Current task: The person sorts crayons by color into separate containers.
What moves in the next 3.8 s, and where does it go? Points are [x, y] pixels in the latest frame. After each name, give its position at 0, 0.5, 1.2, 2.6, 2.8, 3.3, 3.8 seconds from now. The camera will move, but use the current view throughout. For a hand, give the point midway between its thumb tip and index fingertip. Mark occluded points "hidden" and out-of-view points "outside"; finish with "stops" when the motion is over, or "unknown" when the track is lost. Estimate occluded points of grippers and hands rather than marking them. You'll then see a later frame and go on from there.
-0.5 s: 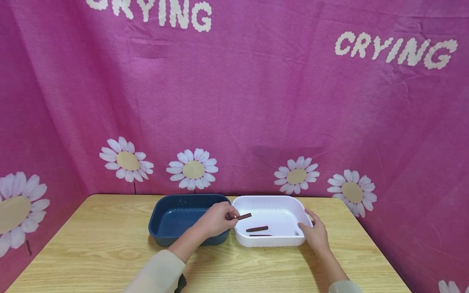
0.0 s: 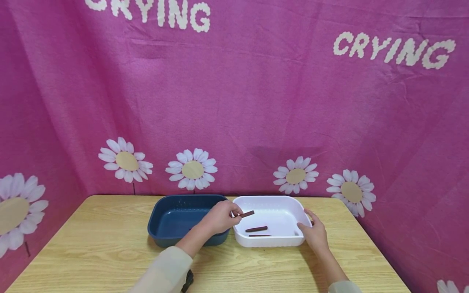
brown crayon: [245, 214] [247, 212] [252, 214] [253, 226] stops
left hand: [244, 215] [246, 212] [251, 213] [255, 214] [255, 214] [257, 211] [246, 208]

